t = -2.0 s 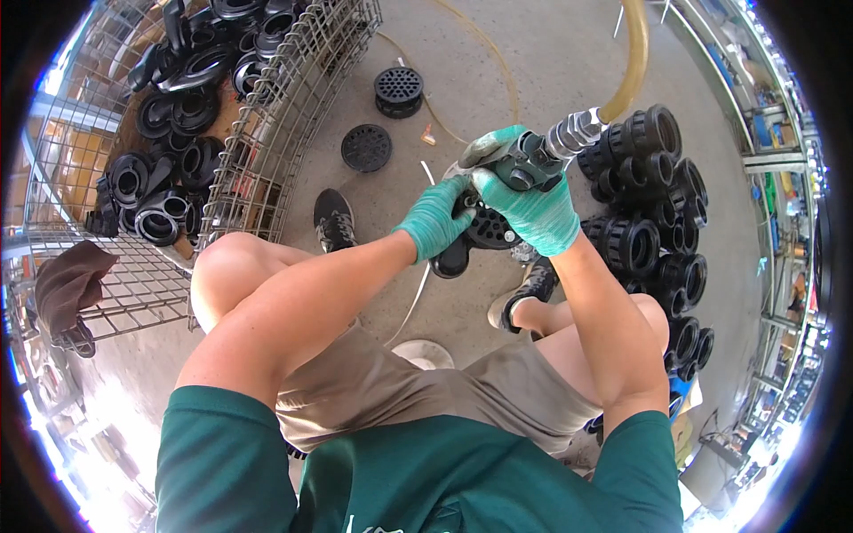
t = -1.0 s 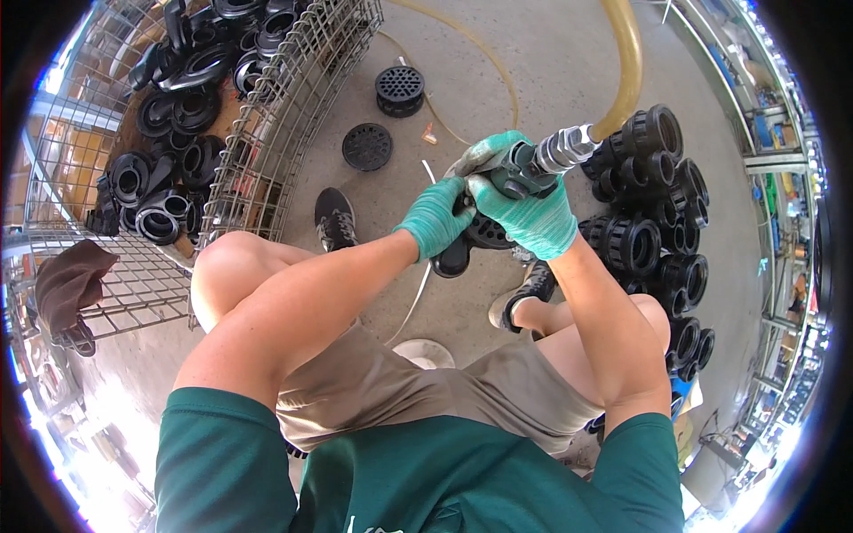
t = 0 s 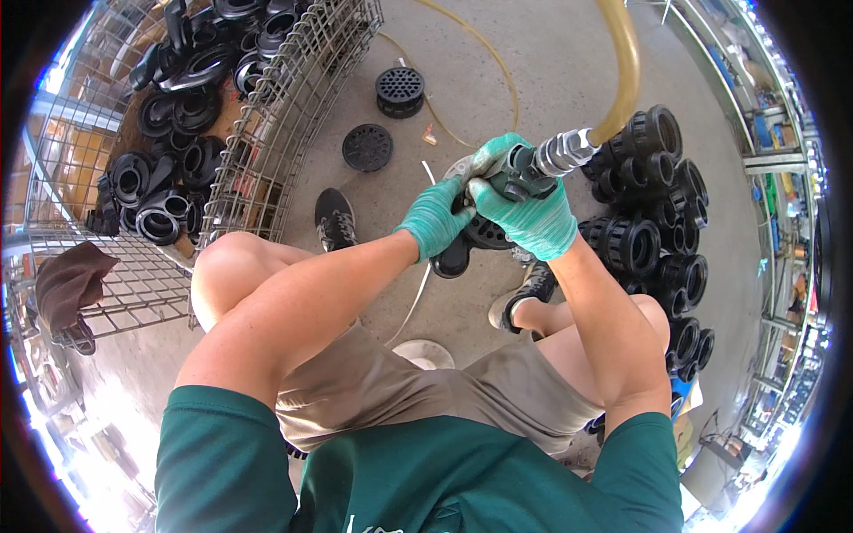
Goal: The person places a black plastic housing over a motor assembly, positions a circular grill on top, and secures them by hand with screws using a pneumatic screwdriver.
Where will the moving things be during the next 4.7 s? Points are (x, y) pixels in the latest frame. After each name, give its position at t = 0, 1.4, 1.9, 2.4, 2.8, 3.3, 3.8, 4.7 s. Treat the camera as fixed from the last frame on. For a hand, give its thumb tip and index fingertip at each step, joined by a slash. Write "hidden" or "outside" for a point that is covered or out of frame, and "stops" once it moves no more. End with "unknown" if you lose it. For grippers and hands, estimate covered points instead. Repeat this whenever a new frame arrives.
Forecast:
pneumatic screwdriver: (522, 172) (603, 156) (600, 213) (590, 220) (634, 189) (568, 202) (535, 223) (490, 252)
black housing with screwed-on grill: (478, 232) (491, 214) (487, 213) (490, 214) (490, 213) (483, 209) (495, 219) (488, 212)
left hand: (472, 212)/(473, 186) (470, 210)/(472, 191) (470, 209)/(473, 191) (472, 208)/(473, 192) (463, 209)/(464, 191) (456, 204)/(457, 189) (462, 219)/(470, 202) (481, 251)/(521, 192)
right hand: (471, 193)/(476, 165) (558, 150)/(563, 132) (549, 209)/(561, 187) (537, 223)/(550, 197) (596, 189)/(603, 172) (546, 209)/(552, 206) (490, 258)/(504, 245) (518, 263)/(511, 248)

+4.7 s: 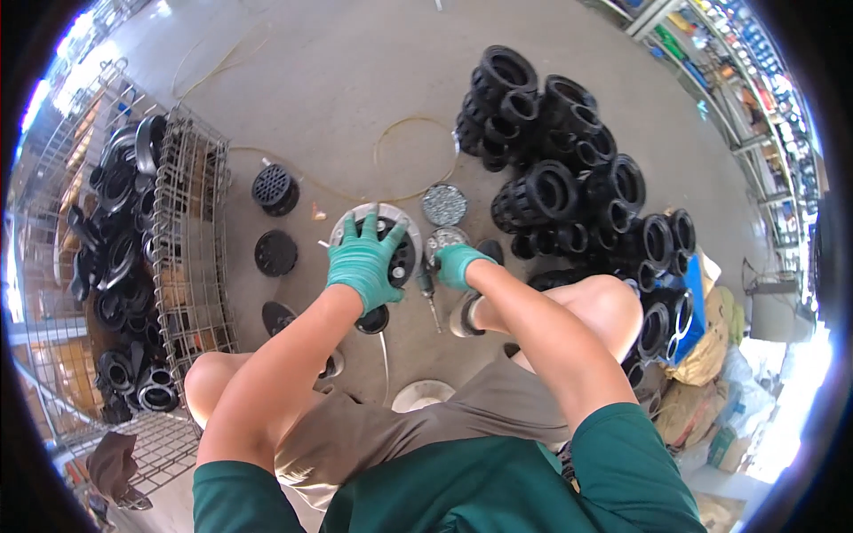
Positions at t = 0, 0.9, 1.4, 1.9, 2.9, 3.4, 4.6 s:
black housing with screwed-on grill: (381, 260) (439, 206) (477, 201) (575, 176) (630, 132) (620, 138) hidden
left hand: (395, 295)/(401, 224) (380, 254)/(371, 199) (370, 292)/(374, 241) (380, 300)/(385, 251) (357, 264)/(359, 225) (363, 260)/(366, 223) (379, 315)/(381, 283)
right hand: (449, 278)/(440, 267) (423, 218)/(434, 200) (466, 207)/(485, 193) (568, 184)/(583, 176) (625, 110)/(629, 112) (613, 111)/(617, 119) (564, 97)/(550, 80)

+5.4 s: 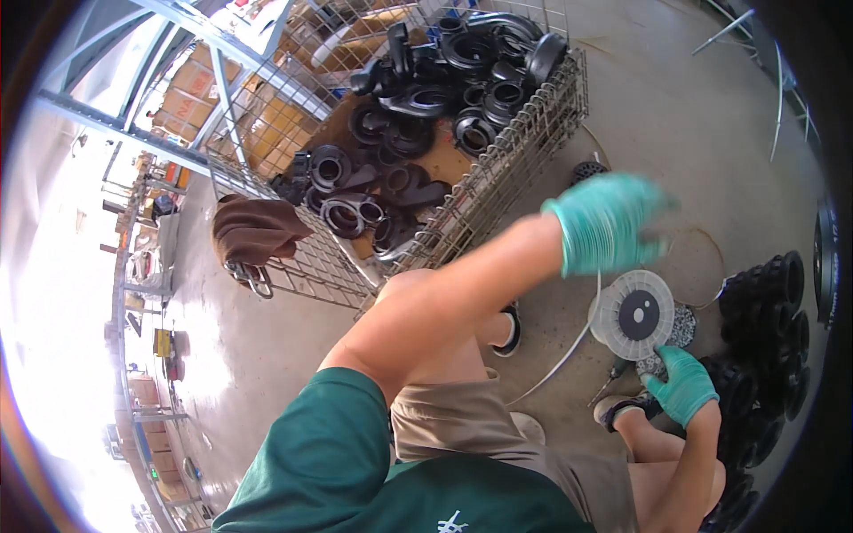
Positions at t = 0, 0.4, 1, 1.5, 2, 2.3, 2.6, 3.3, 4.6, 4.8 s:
black plastic housing: hidden hidden (352, 167) (338, 143) (657, 138) (656, 323) (642, 311) (636, 316) (641, 327) (618, 364)
left hand: (655, 248)/(665, 209) (411, 104)/(409, 102) (354, 148)/(342, 169) (351, 131)/(340, 139) (615, 139)/(594, 108) (651, 345)/(654, 295) (655, 335)/(644, 295) (638, 317)/(629, 270) (624, 313)/(618, 275) (590, 183)/(580, 160)
right hand: (650, 379)/(660, 346) (660, 398)/(672, 364) (669, 391)/(679, 366) (667, 387)/(676, 362) (737, 327)/(747, 310) (745, 348)/(752, 326) (748, 358)/(755, 335) (681, 349)/(693, 337) (685, 323)/(693, 314) (699, 346)/(703, 324)

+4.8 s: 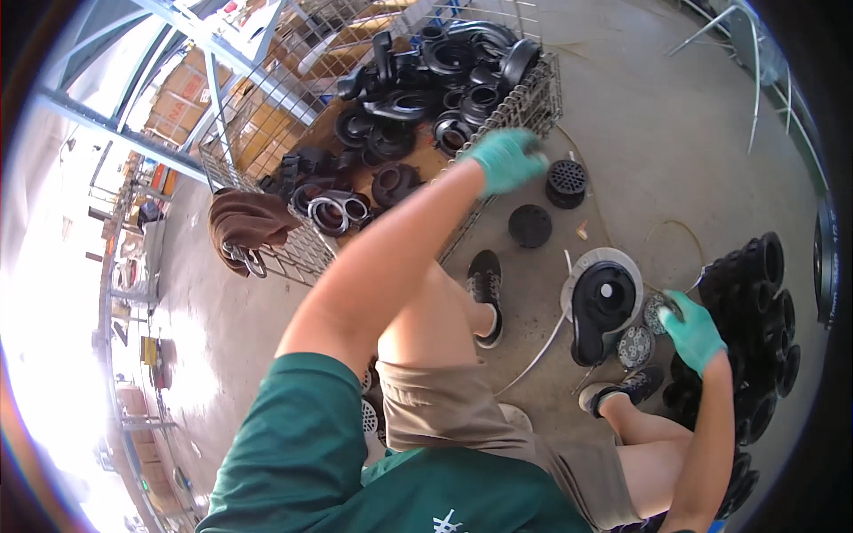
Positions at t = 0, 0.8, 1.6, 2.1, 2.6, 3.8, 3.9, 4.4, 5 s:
black circular grill: (529, 225) (537, 222) (597, 239) (620, 302) (612, 297) (612, 295) (612, 295) (616, 295) (625, 285)
left hand: (548, 171)/(539, 150) (534, 231)/(547, 205) (580, 274)/(629, 203) (571, 333)/(611, 263) (599, 261)/(611, 273) (602, 258)/(603, 277) (602, 259)/(602, 277) (610, 258)/(604, 276) (601, 302)/(631, 261)
right hand: (667, 315)/(669, 295) (664, 340)/(670, 307) (659, 297)/(670, 281) (654, 298)/(640, 295) (633, 288)/(638, 281) (635, 301)/(638, 289) (633, 302)/(636, 292) (633, 303)/(636, 293) (663, 331)/(666, 323)

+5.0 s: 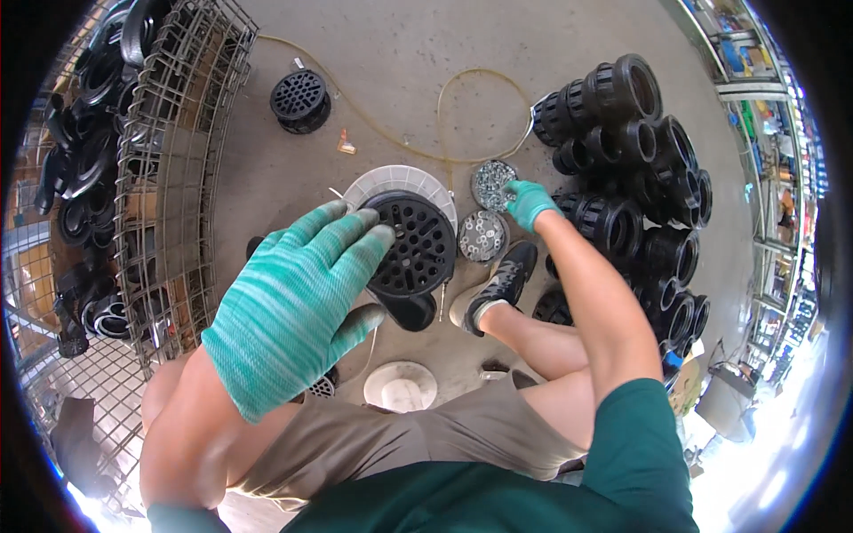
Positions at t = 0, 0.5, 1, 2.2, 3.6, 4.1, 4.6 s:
handful of silver screws: hidden hidden (523, 186) (440, 313) (373, 245) (377, 248) (388, 244)
left hand: (368, 316)/(384, 227) (369, 327)/(373, 236) (404, 308)/(416, 243) (427, 276)/(469, 280) (371, 248)/(376, 221) (379, 246)/(379, 224) (396, 248)/(387, 221)
right hand: (508, 203)/(507, 189) (480, 190)/(482, 181) (522, 179)/(517, 172) (469, 313)/(462, 291) (483, 260)/(502, 225) (480, 250)/(490, 237) (472, 257)/(482, 244)

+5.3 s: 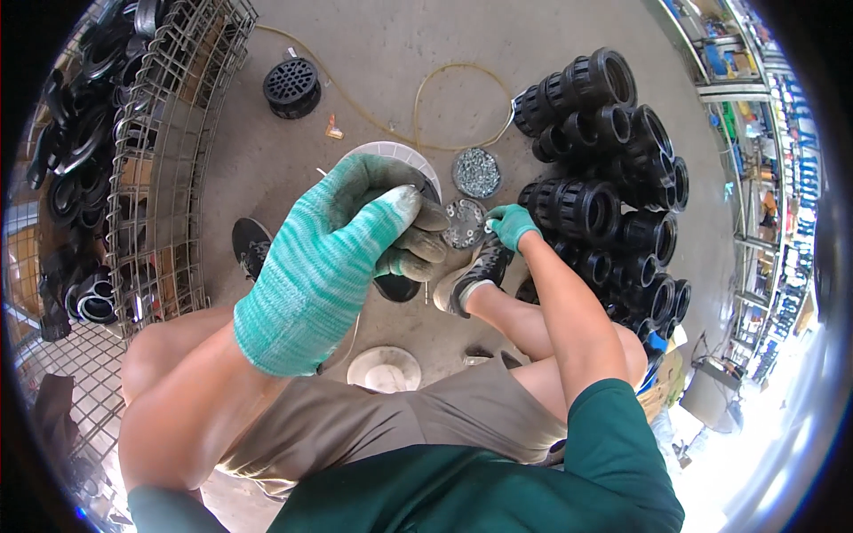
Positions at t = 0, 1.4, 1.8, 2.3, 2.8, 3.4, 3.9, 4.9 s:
handful of silver screws: hidden (403, 262) (418, 268) (430, 277) (415, 251) (439, 264) (431, 252) (465, 254)
small metal washers: (489, 225) (500, 224) (483, 224) (440, 265) (472, 233) (447, 262) (444, 244) (473, 253)
left hand: (411, 185)/(419, 180) (410, 220)/(425, 213) (423, 234)/(434, 225) (443, 258)/(440, 239) (440, 255)/(441, 223) (446, 247)/(449, 215) (438, 238)/(447, 206) (453, 258)/(457, 230)
right hand: (488, 223)/(487, 219) (513, 230)/(503, 219) (493, 235)/(483, 215) (456, 267)/(446, 245) (488, 240)/(482, 222) (461, 271)/(462, 246) (453, 265)/(462, 242) (484, 252)/(483, 229)

